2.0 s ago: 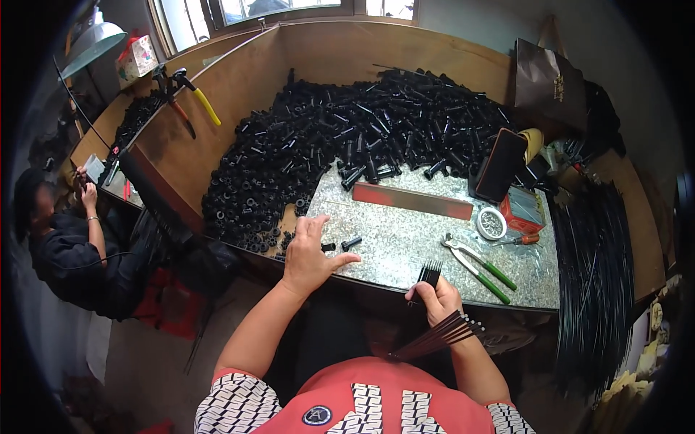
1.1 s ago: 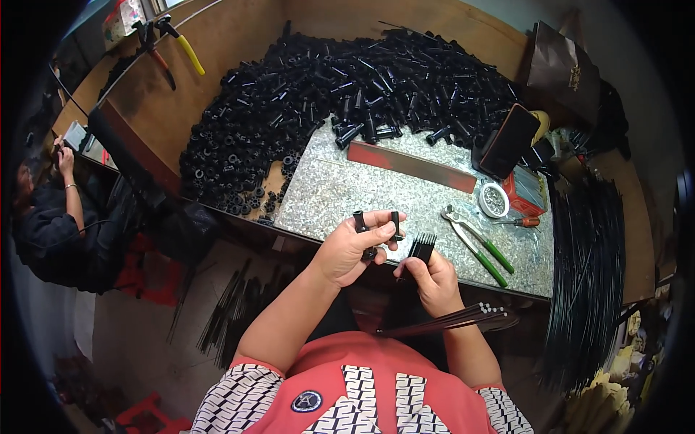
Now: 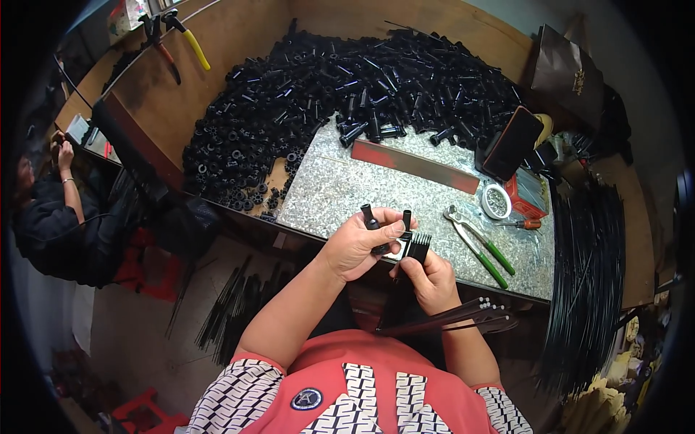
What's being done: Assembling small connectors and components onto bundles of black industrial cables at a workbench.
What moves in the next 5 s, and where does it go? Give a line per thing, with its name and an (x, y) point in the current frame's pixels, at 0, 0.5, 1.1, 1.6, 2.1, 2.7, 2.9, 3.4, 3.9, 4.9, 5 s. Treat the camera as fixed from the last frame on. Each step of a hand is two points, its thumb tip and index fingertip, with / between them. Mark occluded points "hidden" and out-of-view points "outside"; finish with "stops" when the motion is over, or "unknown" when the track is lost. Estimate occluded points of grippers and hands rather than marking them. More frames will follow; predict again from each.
bundle of thin black rods: (413, 258) (414, 259) (411, 259) (412, 260) (409, 260) (397, 296) (400, 297) (398, 301) (401, 304) (400, 292) (399, 292)
short black plastic connector: (406, 225) (410, 226) (404, 227) (408, 231) (405, 230) (394, 238) (395, 239) (393, 241) (397, 247) (410, 247) (409, 247)
long black plastic sleeve connector: (374, 228) (370, 235) (366, 239) (367, 238) (369, 243) (353, 241) (356, 242) (353, 243) (358, 248) (363, 205) (362, 202)
left hand: (397, 222)/(411, 220) (404, 251)/(412, 223) (402, 245)/(407, 224) (403, 247)/(412, 229) (402, 246)/(406, 228) (386, 250)/(391, 230) (388, 253)/(392, 231) (386, 254)/(390, 237) (390, 260)/(395, 244) (349, 188)/(372, 177) (353, 187)/(374, 175)
right hand: (405, 259)/(397, 258) (404, 260)/(399, 260) (400, 265)/(396, 262) (402, 264)/(398, 262) (398, 264)/(394, 261) (392, 267)/(393, 277) (394, 269)/(391, 278) (393, 274)/(393, 284) (398, 273)/(396, 287) (409, 269)/(395, 277) (409, 269)/(395, 276)

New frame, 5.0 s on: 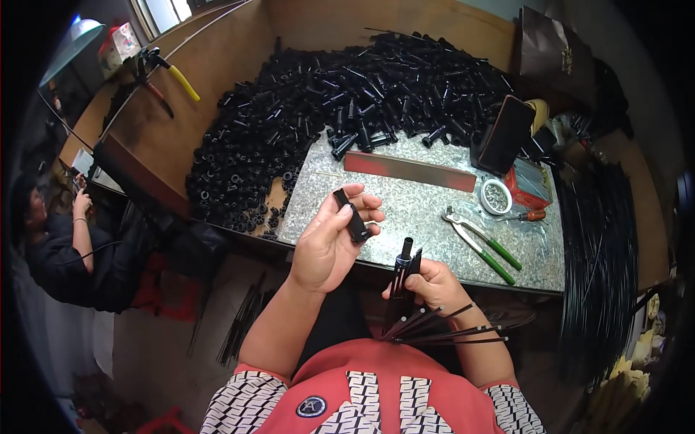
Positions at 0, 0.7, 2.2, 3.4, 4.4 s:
bundle of thin black rods: (399, 298) (397, 300) (416, 276) (401, 279) (394, 288)
short black plastic connector: (404, 254) (398, 253) (422, 239) (401, 241) (393, 248)
long black plastic sleeve connector: (351, 215) (392, 204) (425, 212) (408, 218) (396, 221)
left hand: (339, 202)/(360, 187) (408, 221)/(401, 194) (409, 254)/(431, 242) (392, 244)/(419, 242) (381, 248)/(407, 246)
right hand: (406, 276)/(395, 283) (400, 273)/(390, 282) (415, 222)/(413, 187) (410, 248)/(408, 208) (402, 262)/(421, 231)

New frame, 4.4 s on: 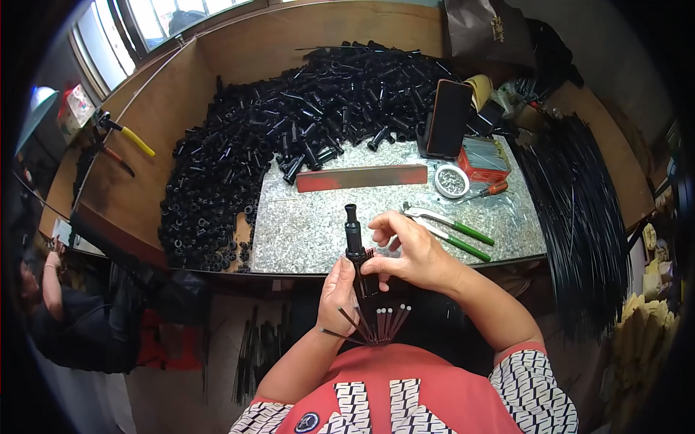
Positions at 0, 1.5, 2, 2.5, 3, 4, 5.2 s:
bundle of thin black rods: (367, 293) (345, 298) (328, 295) (267, 269) (252, 277) (258, 271) (236, 286)
short black plastic connector: (356, 255) (339, 268) (324, 262) (284, 258) (267, 270) (278, 270) (253, 287)
long black plastic sleeve connector: (353, 229) (324, 244) (305, 238) (265, 237) (247, 254) (254, 251) (231, 276)
left hand: (344, 258)/(370, 250) (325, 272)/(348, 251) (313, 266)/(336, 240) (297, 269)/(278, 252) (272, 279)/(258, 262) (269, 279)/(269, 250) (277, 279)/(257, 274)
right hand: (367, 267)/(379, 233) (350, 282)/(363, 291) (334, 282)/(340, 285) (299, 280)/(315, 281) (288, 292)/(304, 288) (284, 286)/(300, 287) (275, 292)/(287, 289)

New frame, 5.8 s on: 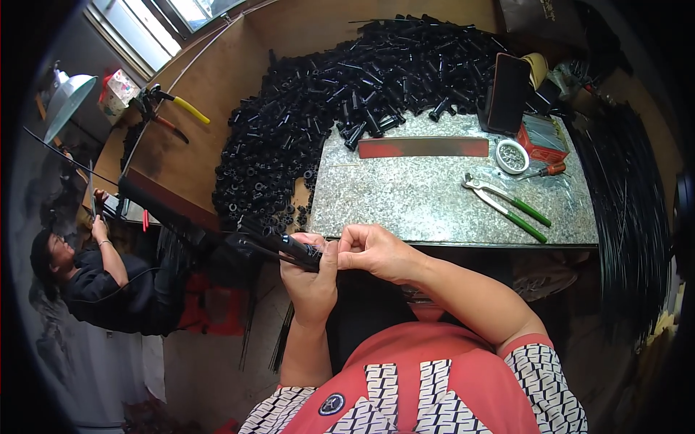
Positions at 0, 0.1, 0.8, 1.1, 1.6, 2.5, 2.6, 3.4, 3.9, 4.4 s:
bundle of thin black rods: (285, 252) (285, 252) (283, 258) (282, 263) (288, 263) (354, 244) (352, 247) (352, 262) (358, 263) (360, 260)
short black plastic connector: (311, 256) (311, 256) (315, 264) (316, 269) (322, 268) (370, 256) (368, 259) (375, 271) (378, 271) (382, 270)
long black plastic sleeve connector: (286, 243) (286, 244) (290, 252) (289, 256) (298, 257) (359, 240) (358, 244) (357, 263) (363, 266) (369, 262)
green-handled pincers: (504, 204) (504, 204) (504, 204) (504, 204) (504, 204) (499, 199) (497, 199) (478, 225) (451, 260) (444, 300)
left hand: (333, 245)/(315, 241) (335, 246)/(316, 243) (340, 254)/(320, 249) (341, 257)/(321, 256) (344, 255)/(329, 257) (390, 253)/(379, 251) (394, 258)/(381, 256) (397, 308)/(380, 246) (407, 302)/(387, 245) (404, 300)/(401, 263)
right hand: (331, 260)/(344, 257) (331, 262)/(345, 259) (335, 269)/(343, 268) (334, 273)/(339, 267) (343, 271)/(347, 264) (508, 221)/(522, 213) (507, 221)/(520, 214) (498, 220)/(512, 213) (474, 264)/(487, 249) (456, 334)/(460, 309)

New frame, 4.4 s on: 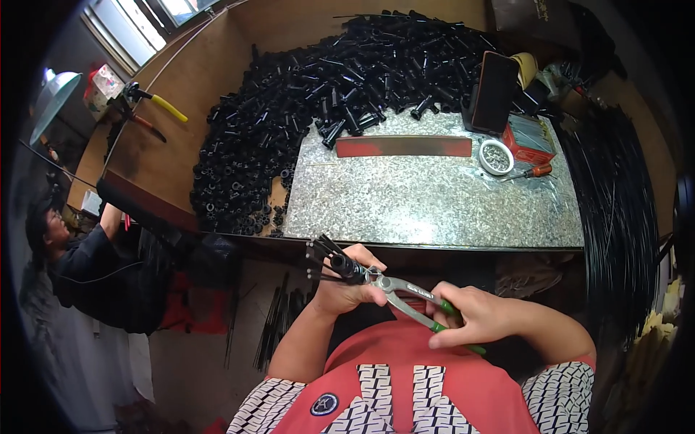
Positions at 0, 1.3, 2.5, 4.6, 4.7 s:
bundle of thin black rods: (335, 265) (338, 264) (330, 264) (371, 249) (367, 248)
long black plastic sleeve connector: (344, 267) (345, 268) (342, 270) (382, 247) (378, 245)
green-handled pincers: (421, 305) (423, 285) (433, 288) (430, 288) (430, 281)
left hand: (380, 306)/(377, 267) (376, 307)/(382, 255) (372, 310)/(376, 255) (390, 277)/(385, 255) (389, 276)/(383, 255)
right hand: (433, 340)/(439, 314) (440, 308)/(435, 272) (464, 302)/(468, 277) (451, 307)/(445, 282) (453, 303)/(447, 279)

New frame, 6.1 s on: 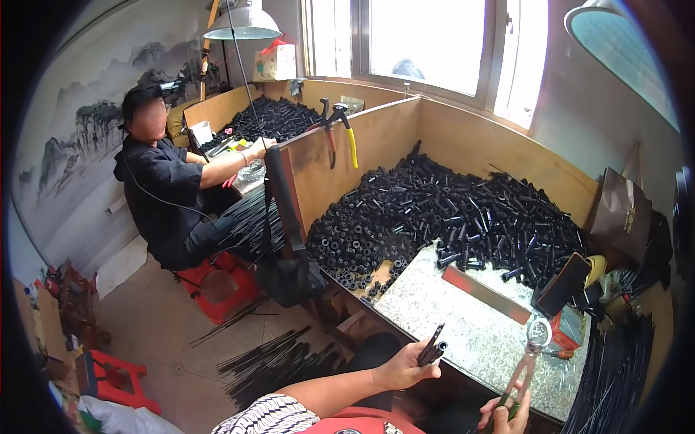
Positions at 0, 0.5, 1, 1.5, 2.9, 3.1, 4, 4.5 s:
bundle of thin black rods: (428, 348) (406, 341) (401, 346) (406, 343) (418, 347) (424, 359) (431, 376) (428, 367)
long black plastic sleeve connector: (437, 352) (412, 348) (406, 353) (413, 349) (424, 354) (430, 366) (441, 382) (437, 375)
green-handled pincers: (521, 374) (484, 378) (472, 380) (475, 381) (457, 391) (450, 413) (461, 403) (449, 406)
left hand: (439, 372)/(433, 363) (422, 378)/(417, 359) (421, 385)/(413, 354) (433, 379)/(418, 356) (429, 386)/(442, 365) (428, 399)/(446, 378) (439, 411)/(453, 384) (437, 407)/(448, 381)
right hand: (500, 403)/(511, 382) (497, 393)/(513, 392) (503, 386)/(507, 389) (507, 384)/(507, 396) (469, 418)/(478, 404) (463, 430)/outside (477, 418)/(482, 392) (448, 419)/(458, 410)

